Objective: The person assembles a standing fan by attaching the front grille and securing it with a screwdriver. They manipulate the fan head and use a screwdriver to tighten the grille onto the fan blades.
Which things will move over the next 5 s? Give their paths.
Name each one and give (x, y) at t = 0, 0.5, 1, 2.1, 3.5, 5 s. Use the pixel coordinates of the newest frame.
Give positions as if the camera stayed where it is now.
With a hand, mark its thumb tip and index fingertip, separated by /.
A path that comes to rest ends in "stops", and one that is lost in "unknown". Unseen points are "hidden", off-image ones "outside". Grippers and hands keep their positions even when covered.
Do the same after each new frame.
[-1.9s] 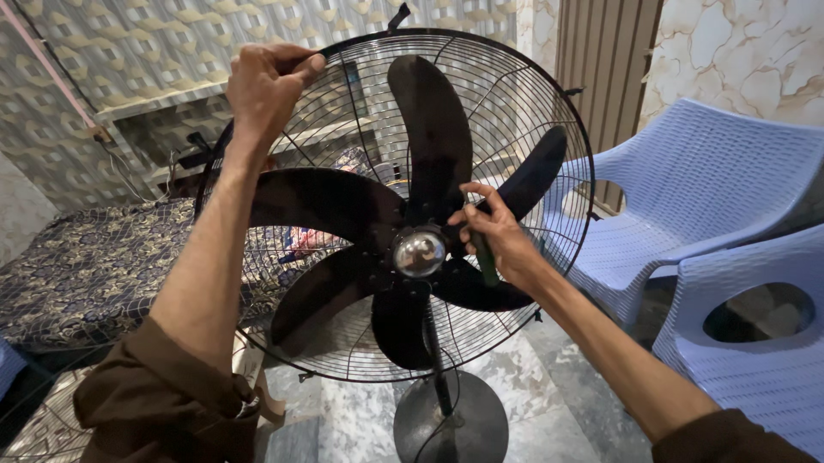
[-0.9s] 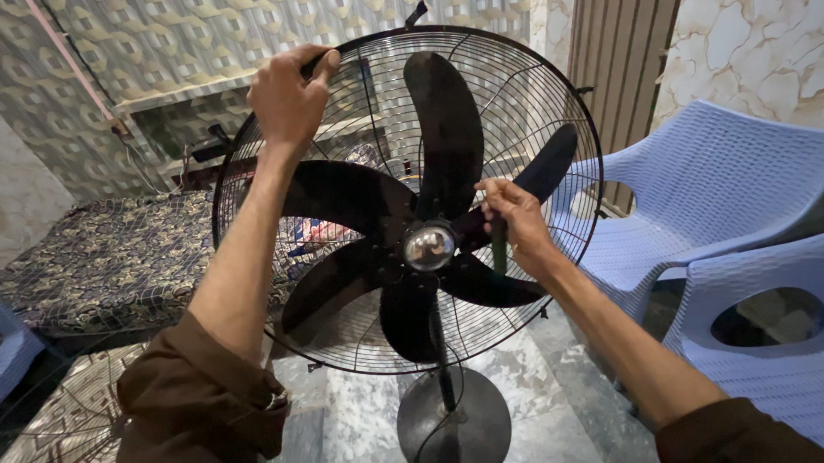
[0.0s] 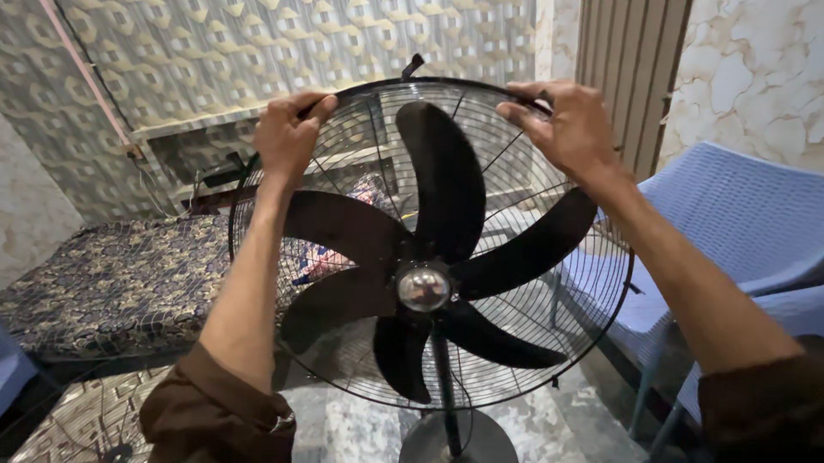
green-handled screwdriver: (546, 111) (544, 100) (533, 153) (260, 428) (264, 415) (459, 148)
round wire front grille: (116, 450) (116, 450) (116, 450) outside (18, 444) outside
left hand: (332, 101)/(327, 94) (336, 100)/(331, 96) (342, 141)/(324, 133) outside outside (204, 63)/(231, 79)
right hand: (499, 112)/(512, 90) (512, 93)/(517, 89) (507, 84)/(498, 86) (223, 414)/(221, 405) (229, 384)/(227, 395) (398, 176)/(422, 196)

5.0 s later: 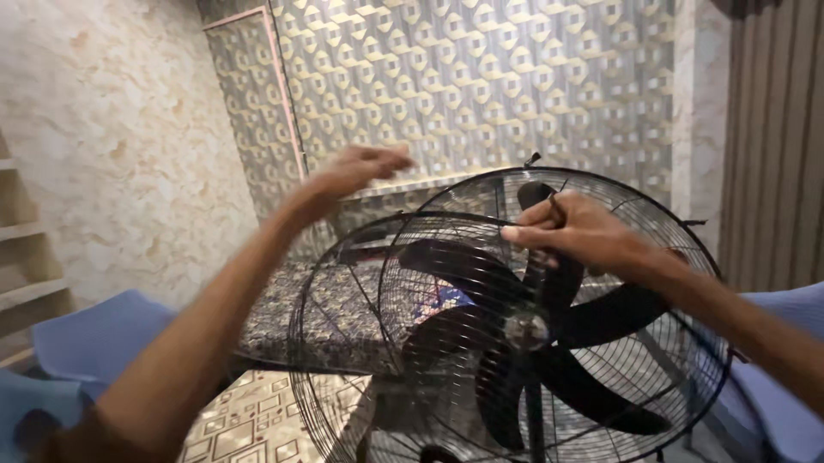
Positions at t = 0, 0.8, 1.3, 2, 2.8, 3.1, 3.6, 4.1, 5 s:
green-handled screwdriver: (564, 225) (657, 151) (732, 168) (596, 144) (613, 149) (619, 149) (617, 158) (607, 147) (613, 162)
round wire front grille: (435, 405) (572, 390) (546, 388) (538, 371) (555, 374) (551, 369) (557, 373) (546, 362) (532, 364)
left hand: (401, 159)/(410, 167) (492, 180)/(464, 217) (443, 182)/(427, 212) (406, 203)/(410, 219) (559, 242)/(528, 209) (571, 278)/(545, 212) (532, 291)/(563, 227) (521, 274)/(550, 210) (508, 272)/(543, 216)
right hand: (513, 240)/(531, 257) (623, 169)/(626, 193) (683, 189)/(704, 212) (570, 161)/(588, 171) (584, 169)/(607, 176) (593, 168)/(616, 183) (592, 176)/(612, 191) (578, 163)/(600, 179) (586, 183)/(591, 181)

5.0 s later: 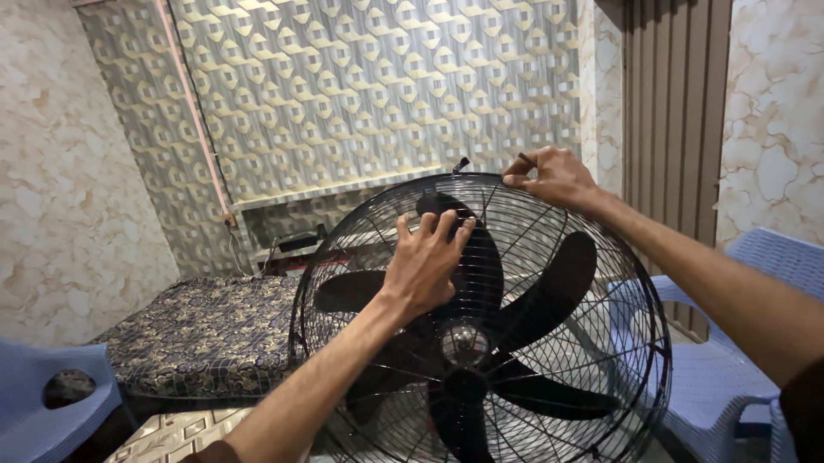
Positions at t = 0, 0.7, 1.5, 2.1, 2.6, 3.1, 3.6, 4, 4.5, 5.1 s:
green-handled screwdriver: (530, 162) (530, 162) (529, 161) (496, 155) (489, 150) (485, 151) stops
left hand: (440, 276)/(470, 217) (439, 275)/(469, 215) (436, 274)/(468, 216) (435, 274)/(467, 216) (437, 276)/(468, 217) (438, 276)/(469, 217) (444, 279)/(469, 218) (443, 282)/(465, 220) (434, 164)/(431, 158) (442, 181)/(436, 179)
right hand: (507, 183)/(512, 180) (507, 180)/(512, 178) (508, 180)/(511, 175) (481, 176)/(487, 175) (475, 177)/(482, 171) (476, 168)/(481, 172) (477, 168)/(483, 172) stops

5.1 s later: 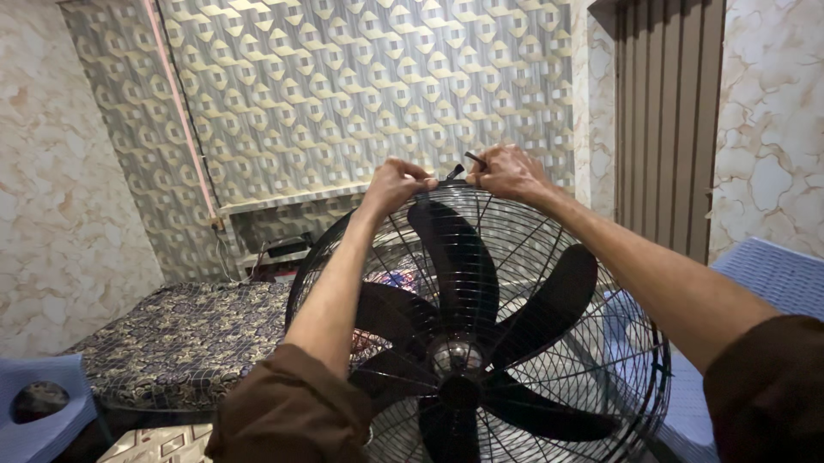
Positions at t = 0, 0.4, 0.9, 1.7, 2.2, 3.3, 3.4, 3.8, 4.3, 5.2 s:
green-handled screwdriver: (479, 161) (480, 157) (528, 134) (464, 114) (480, 128) (490, 133) (489, 147) (480, 143) (504, 161) (482, 126)
right hand: (473, 174)/(479, 180) (466, 179)/(476, 177) (497, 96)/(491, 103) (457, 68)/(446, 83) (468, 94)/(460, 99) (487, 148)/(480, 136) (488, 158)/(480, 147) (490, 145)/(477, 149) (525, 164)/(515, 167) (489, 140)/(479, 129)

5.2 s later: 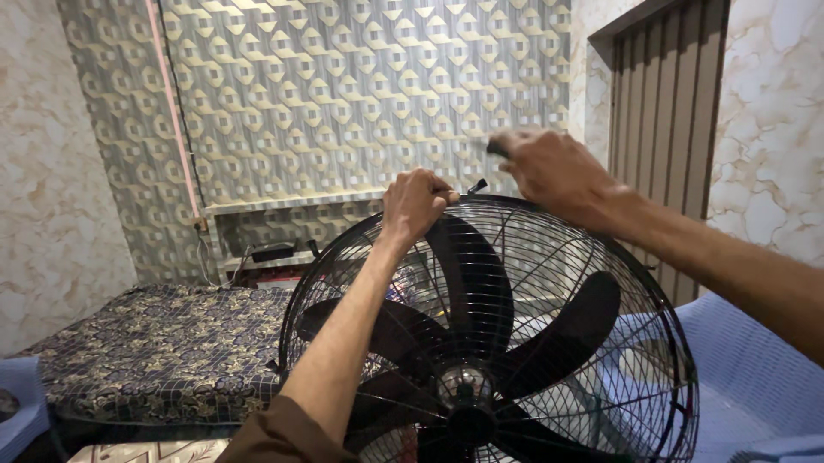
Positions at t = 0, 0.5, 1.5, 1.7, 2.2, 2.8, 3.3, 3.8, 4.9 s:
green-handled screwdriver: (502, 148) (500, 167) (504, 154) (504, 155) (502, 153) (501, 153) (527, 158) (546, 190) (497, 264)
right hand: (510, 163)/(499, 150) (495, 177)/(493, 169) (479, 168)/(478, 185) (481, 174)/(478, 195) (483, 179)/(481, 194) (478, 179)/(467, 188) (504, 168)/(492, 177) (525, 209)/(522, 211) (488, 252)/(498, 212)

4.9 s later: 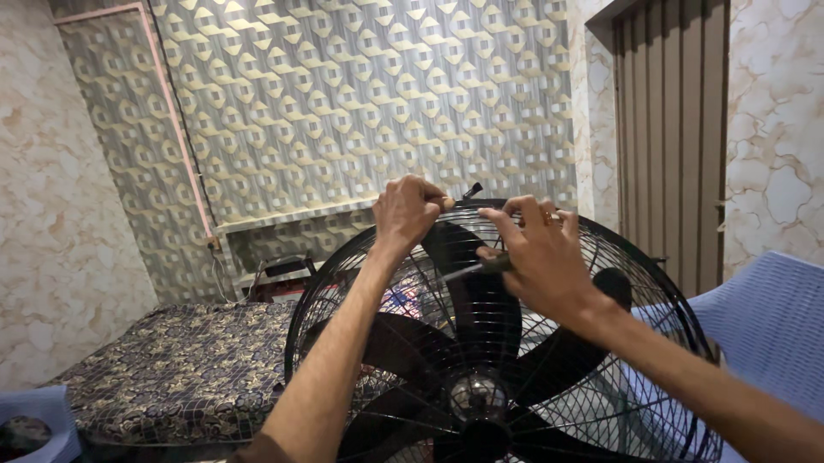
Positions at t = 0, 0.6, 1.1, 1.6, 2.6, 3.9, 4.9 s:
green-handled screwdriver: (492, 266) (484, 249) (482, 254) (484, 258) (491, 271) (521, 340) (520, 362)
round wire front grille: (484, 426) (485, 417) (484, 419) (482, 428) (492, 415) (472, 400) (473, 405)
black pedestal fan: (478, 399) (476, 387) (475, 391) (474, 397) (477, 403) (476, 423) (475, 416)
left hand: (447, 199)/(445, 196) (445, 192)/(443, 187) (446, 194)/(437, 191) (474, 177)/(472, 197) (477, 185)/(482, 206) (494, 295)/(489, 309) (504, 306)/(490, 323)
right hand: (482, 255)/(489, 213) (482, 243)/(482, 204) (483, 249)/(479, 209) (478, 249)/(478, 213) (484, 259)/(491, 216) (501, 351)/(501, 306) (498, 368)/(491, 322)

